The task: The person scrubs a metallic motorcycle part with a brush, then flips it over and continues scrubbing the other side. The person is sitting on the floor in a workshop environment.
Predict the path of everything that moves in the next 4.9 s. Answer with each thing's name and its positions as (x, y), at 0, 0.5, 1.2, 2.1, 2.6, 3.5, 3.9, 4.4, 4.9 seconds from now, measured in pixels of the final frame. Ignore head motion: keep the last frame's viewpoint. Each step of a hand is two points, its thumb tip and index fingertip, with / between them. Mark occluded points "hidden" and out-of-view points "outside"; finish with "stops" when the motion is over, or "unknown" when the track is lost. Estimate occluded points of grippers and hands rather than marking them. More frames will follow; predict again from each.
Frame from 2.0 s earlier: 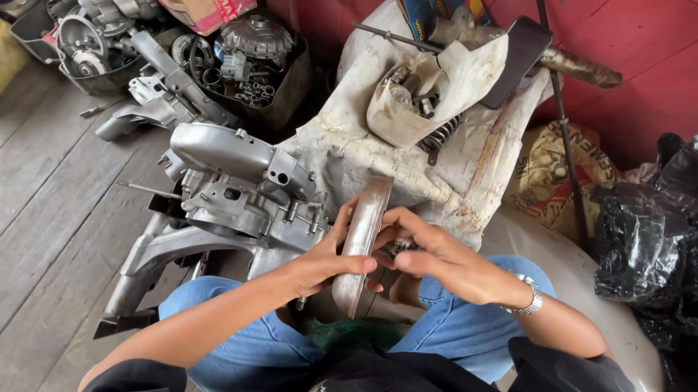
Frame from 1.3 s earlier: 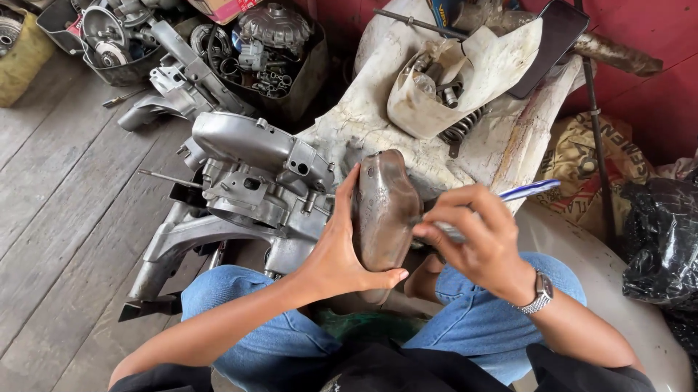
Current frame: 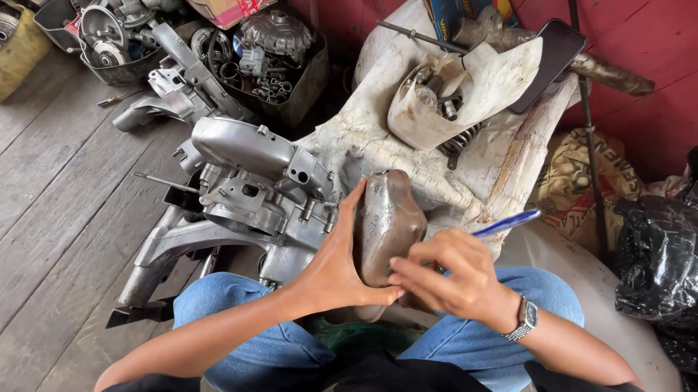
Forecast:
brownish metal motorcycle cover: (389, 234) (386, 230) (391, 227) (394, 225) (398, 232) (398, 237) stops
blue and white toothbrush: (471, 236) (482, 220) (490, 230) (513, 208) (484, 242) (515, 212) (508, 231) (490, 258) (525, 220)
left hand: (402, 290)/(365, 173) (401, 290)/(364, 173) (399, 291)/(367, 175) (398, 289)/(371, 176) (400, 291)/(377, 177) (397, 295)/(379, 184) (396, 305)/(385, 195) (399, 305)/(384, 195) (396, 298)/(382, 191)
right hand: (405, 258)/(400, 253) (413, 247)/(412, 240) (416, 252)/(415, 249) (431, 238)/(430, 234) (412, 276)/(410, 267) (422, 270)/(445, 253) (417, 283)/(432, 278) (401, 287)/(408, 296) (427, 251)/(457, 262)

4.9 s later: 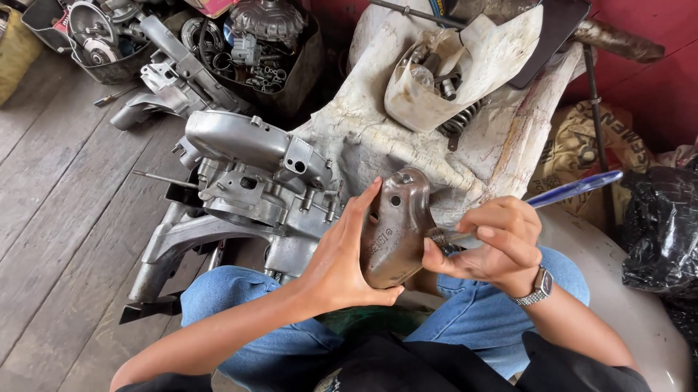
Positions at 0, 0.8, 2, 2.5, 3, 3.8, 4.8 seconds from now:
brownish metal motorcycle cover: (397, 229) (400, 232) (395, 234) (400, 235) (400, 237) stops
blue and white toothbrush: (527, 204) (508, 220) (483, 245) (516, 220) (513, 228) (484, 257) (538, 213)
left hand: (397, 289)/(377, 181) (400, 292)/(380, 186) (400, 298)/(372, 188) (403, 296)/(381, 187) (401, 299)/(381, 189) (410, 307)/(386, 197) (398, 301)/(383, 195)
right hand: (427, 240)/(458, 251) (415, 262)/(456, 287) (398, 281)/(429, 315) (412, 266)/(446, 288) (413, 266)/(448, 294) (396, 293)/(429, 327) (431, 260)/(477, 267)

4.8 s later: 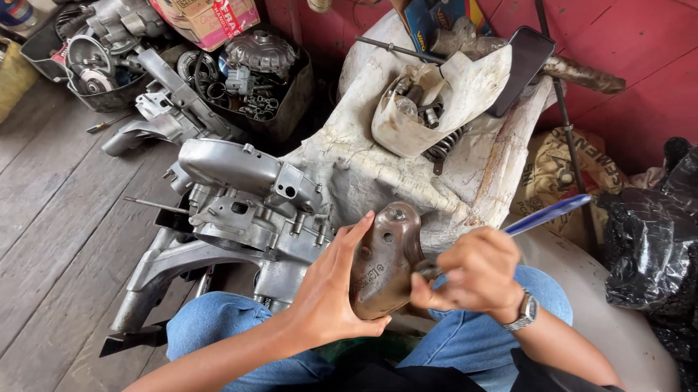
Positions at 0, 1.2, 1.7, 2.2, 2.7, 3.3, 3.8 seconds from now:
blue and white toothbrush: (506, 232) (467, 236) (476, 249) (491, 227) (467, 252) (478, 236) (491, 229)
right hand: (414, 276)/(454, 282) (401, 292)/(412, 281) (394, 296)/(405, 289) (410, 266)/(431, 248) (391, 294)/(399, 286) (396, 273)/(407, 258) (404, 265)/(418, 247)

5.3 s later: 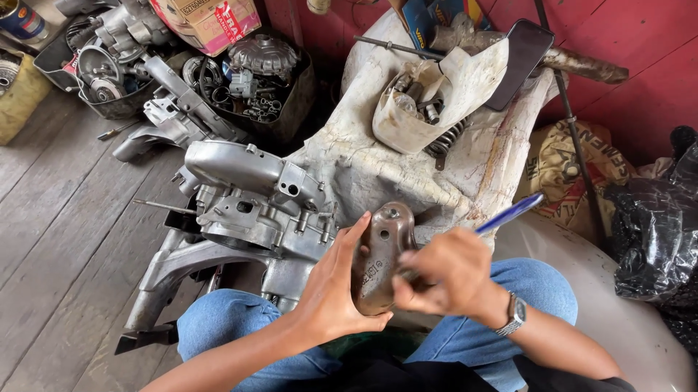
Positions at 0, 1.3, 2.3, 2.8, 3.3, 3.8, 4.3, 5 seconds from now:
blue and white toothbrush: (477, 233) (463, 247) (472, 231) (473, 233) (497, 221) (463, 255) (494, 227) (479, 238)
right hand: (395, 275)/(403, 265) (392, 291)/(393, 275) (401, 281)/(403, 262) (398, 279)/(400, 268) (418, 267)/(421, 253) (392, 291)/(393, 284) (404, 267)/(408, 254) (398, 282)/(399, 264)

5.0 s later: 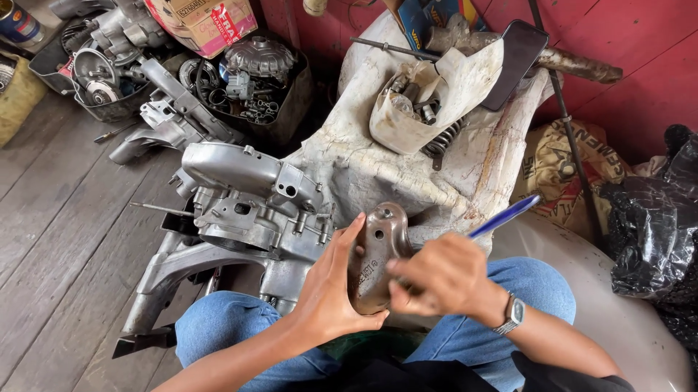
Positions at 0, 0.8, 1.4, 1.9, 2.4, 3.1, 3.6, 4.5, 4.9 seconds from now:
blue and white toothbrush: (471, 236) (485, 222) (467, 236) (488, 222) (457, 254) (464, 249) (448, 267) (454, 258) (479, 237)
right hand: (392, 281)/(393, 263) (403, 265)/(410, 242) (395, 281)/(399, 259) (407, 261)/(414, 240) (384, 291)/(393, 287) (386, 288)/(389, 277) (381, 297)/(383, 300) (385, 290)/(385, 287) (401, 267)/(401, 265)

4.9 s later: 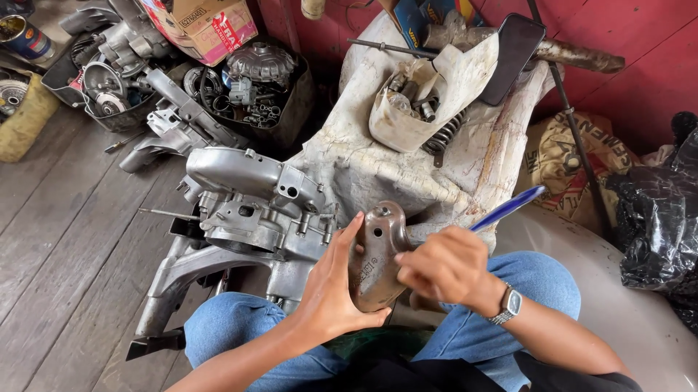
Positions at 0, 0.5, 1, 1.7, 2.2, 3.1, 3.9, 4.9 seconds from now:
brownish metal motorcycle cover: (381, 256) (379, 256) (382, 256) (378, 254) (377, 255) (378, 251) (371, 253) (368, 286)
blue and white toothbrush: (474, 229) (465, 230) (450, 260) (445, 257) (476, 235) (475, 210) hidden hidden
left hand: (386, 311)/(360, 215) (387, 311)/(361, 216) (387, 308)/(360, 216) (385, 309)/(358, 214) (386, 310)/(358, 216) (386, 307)/(356, 213) (394, 304)/(341, 207) (305, 257)/(373, 233)
right hand: (398, 262)/(398, 259) (399, 262)/(391, 260) (385, 284)/(384, 290) (383, 281)/(375, 284) (394, 271)/(393, 264) (410, 228)/(409, 216) (401, 240)/(399, 212) (401, 249)/(415, 229)

